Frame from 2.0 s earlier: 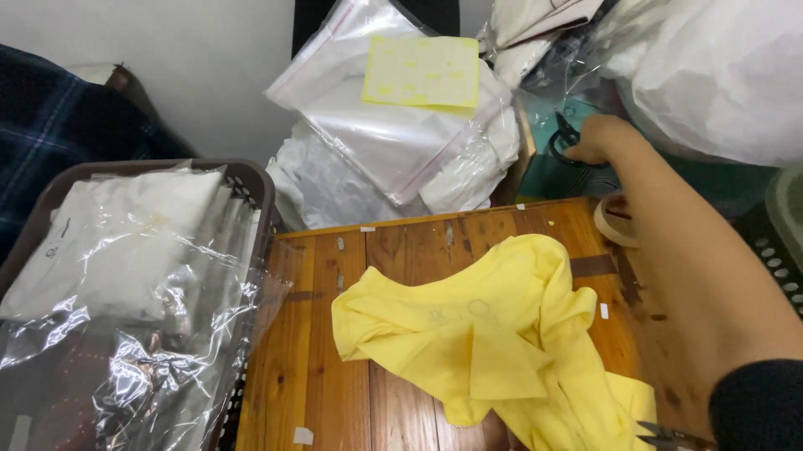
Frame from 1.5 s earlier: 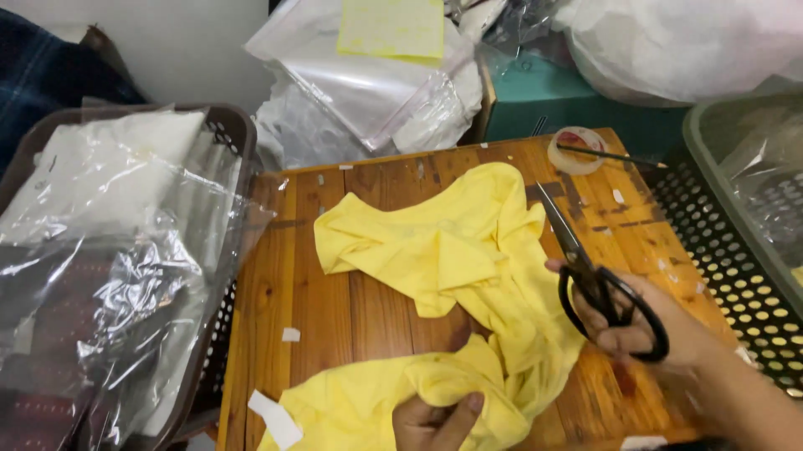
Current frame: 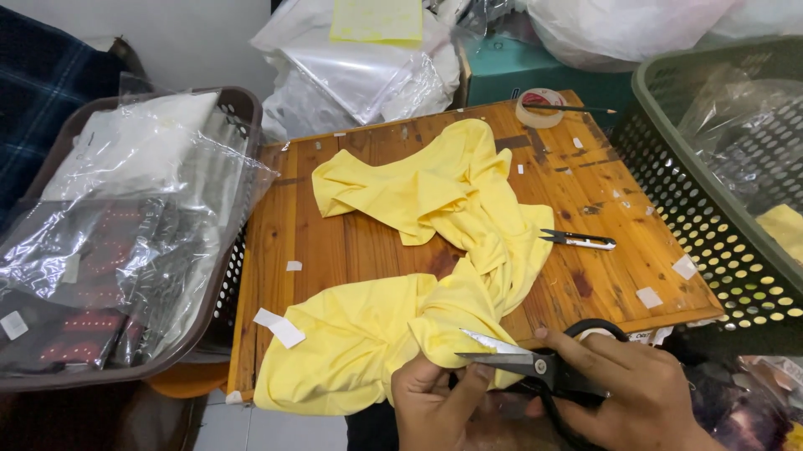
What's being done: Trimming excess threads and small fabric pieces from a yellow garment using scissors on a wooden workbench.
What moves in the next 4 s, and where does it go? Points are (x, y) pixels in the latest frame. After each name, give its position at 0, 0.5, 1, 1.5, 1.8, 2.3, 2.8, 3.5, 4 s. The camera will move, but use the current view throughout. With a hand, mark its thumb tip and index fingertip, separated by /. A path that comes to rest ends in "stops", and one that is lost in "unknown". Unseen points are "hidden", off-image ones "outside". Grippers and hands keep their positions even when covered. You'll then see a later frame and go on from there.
large black-handled scissors: (552, 368) (549, 370) (550, 370) (548, 368) (547, 368) (550, 370) (550, 372) (574, 363) (559, 376)
left hand: (488, 363)/(488, 344) (486, 364)/(486, 347) (489, 365)/(490, 348) (488, 363)/(487, 369) (486, 361)/(485, 367) (487, 364)/(486, 372) (491, 364)/(482, 383) (490, 367)/(488, 355) (492, 370)/(490, 353)
right hand: (551, 379)/(542, 333) (555, 377)/(539, 333) (551, 382)/(535, 336) (549, 382)/(533, 336) (548, 380)/(533, 339) (552, 381)/(538, 337) (543, 394)/(532, 342) (542, 411)/(558, 330) (560, 379)/(556, 339)

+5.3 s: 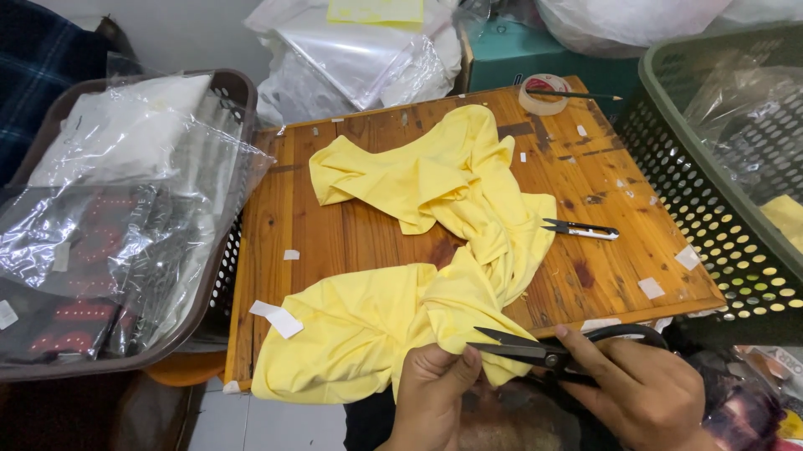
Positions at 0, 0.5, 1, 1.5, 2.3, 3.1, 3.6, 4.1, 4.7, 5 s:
large black-handled scissors: (562, 361) (581, 358) (564, 364) (560, 366) (580, 374) (569, 378) (568, 378) (568, 380) (565, 377) (602, 344)
left hand: (478, 347)/(492, 367) (485, 353)/(497, 359) (488, 359)/(497, 361) (489, 358)/(496, 363) (490, 356)/(492, 350) (491, 364)/(494, 356) (490, 362)/(487, 371) (490, 362)/(491, 361) (490, 357)/(487, 366) (471, 352)/(480, 332)
right hand: (565, 372)/(566, 329) (566, 366)/(575, 322) (563, 376)/(568, 332) (550, 383)/(561, 332) (561, 403)/(570, 338) (553, 404)/(562, 342) (563, 402)/(559, 347) (561, 386)/(560, 346) (561, 388)/(555, 350) (595, 358)/(596, 310)

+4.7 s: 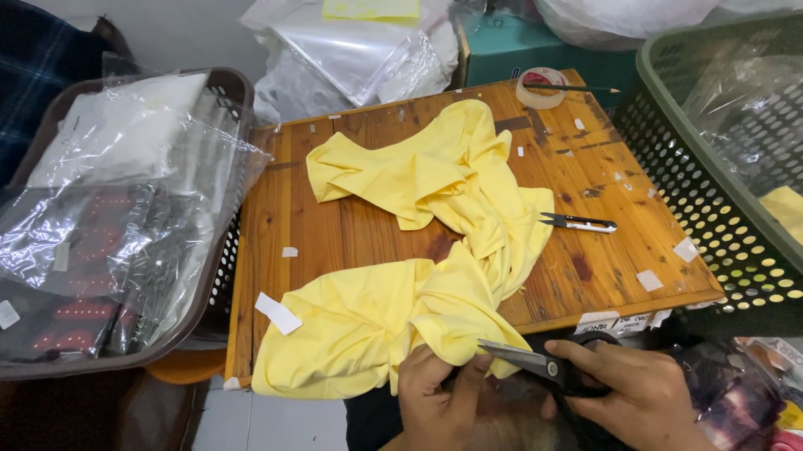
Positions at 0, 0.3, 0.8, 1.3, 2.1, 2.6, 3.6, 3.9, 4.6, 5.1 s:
yellow T-shirt: (467, 254) (468, 255) (450, 257) (440, 263) (438, 262) (419, 263) (408, 284) (407, 279) (439, 287) (435, 269)
large black-handled scissors: (562, 371) (600, 338) (657, 240) (641, 232) (632, 247) stops
left hand: (485, 352)/(483, 361) (467, 347)/(477, 327) (360, 349)/(396, 331) (389, 355)/(405, 336) (329, 398)/(310, 365) outside/(210, 428) outside outside (316, 442)/(313, 425) (452, 376)/(401, 342)
right hand: (559, 382)/(552, 344) (593, 352)/(594, 304) (637, 256)/(674, 225) (637, 248)/(656, 225) (472, 293)/(447, 262) (447, 391)/(450, 376) (465, 322)/(472, 317) (417, 291)/(421, 269) (583, 417)/(603, 407) outside

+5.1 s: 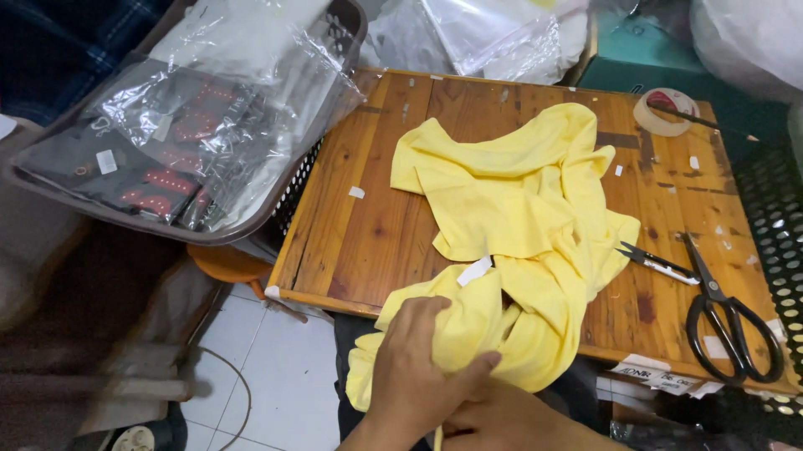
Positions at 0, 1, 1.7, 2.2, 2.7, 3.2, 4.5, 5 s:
yellow T-shirt: (508, 251) (503, 263) (509, 261) (514, 264) stops
left hand: (493, 354)/(449, 307) (422, 321)/(439, 335) (465, 363)/(431, 314) (428, 357)/(419, 334) (475, 417)/(460, 428) (445, 420)/(421, 444) (461, 430)/(427, 435) (451, 433)/(425, 441)
right hand: (448, 439)/(450, 442) (462, 374)/(469, 378) (456, 438)/(471, 433) outside/(463, 420) (478, 418)/(467, 403) outside/(472, 399) (501, 404)/(483, 398) (525, 386)/(508, 385)

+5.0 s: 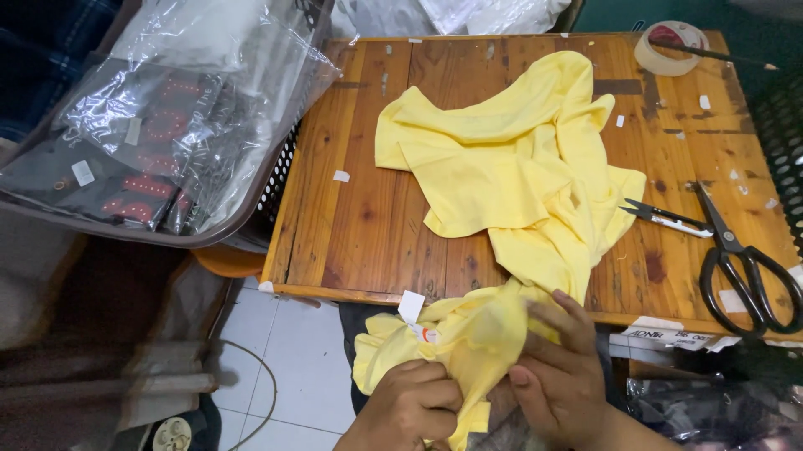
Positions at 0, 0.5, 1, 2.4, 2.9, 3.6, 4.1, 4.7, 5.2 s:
yellow T-shirt: (507, 241) (509, 242) (510, 243) (509, 241) (512, 239) (455, 256) (462, 241) (471, 231) (453, 228)
small black and white thread snips: (666, 218) (666, 218) (666, 218) (666, 218) (666, 218) (639, 243) (659, 246) (673, 240) (673, 240)
left hand: (451, 419)/(424, 430) (460, 415)/(423, 431) (480, 396)/(463, 385) (487, 355)/(489, 355) (496, 360)/(463, 333) (118, 358)/(94, 346) (393, 251)/(375, 226) (459, 236)/(459, 211) (432, 218)/(434, 202)
right hand: (522, 369)/(506, 366) (541, 360)/(558, 373) (514, 349)/(562, 360) (517, 343)/(564, 363) (548, 369)/(506, 347) (620, 253)/(624, 235) (670, 269)/(673, 230) (661, 269)/(700, 208) (544, 265)/(540, 220)

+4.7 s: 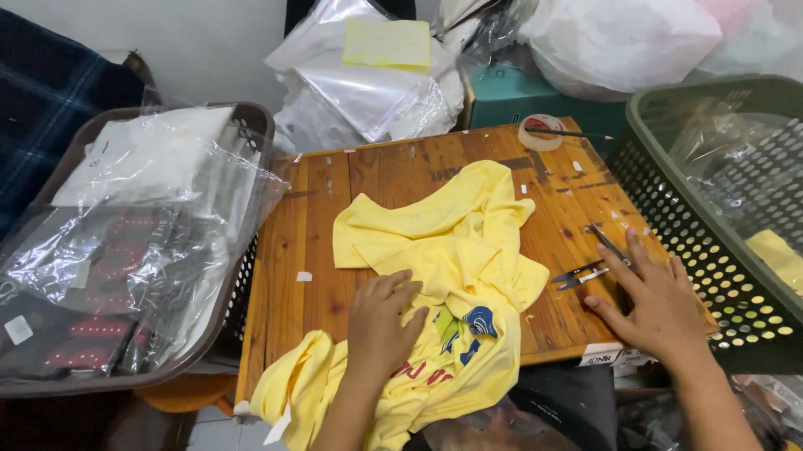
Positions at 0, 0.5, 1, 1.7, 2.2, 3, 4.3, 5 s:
yellow T-shirt: (433, 301) (420, 302) (414, 326) (429, 315) (420, 314) (421, 313) (421, 316) (411, 349)
left hand: (424, 307)/(419, 285) (401, 297)/(398, 284) (430, 365)/(432, 350) (423, 376)/(401, 340) (519, 391)/(493, 359) (447, 398)/(448, 396) (503, 388)/(509, 385) (465, 388)/(449, 375)
right hand: (589, 299)/(598, 246) (498, 317)/(485, 282) (474, 351)/(456, 346) (517, 309)/(508, 300) (511, 318)/(500, 287) (505, 332)/(487, 327) (501, 240)/(495, 226) (477, 399)/(474, 397)

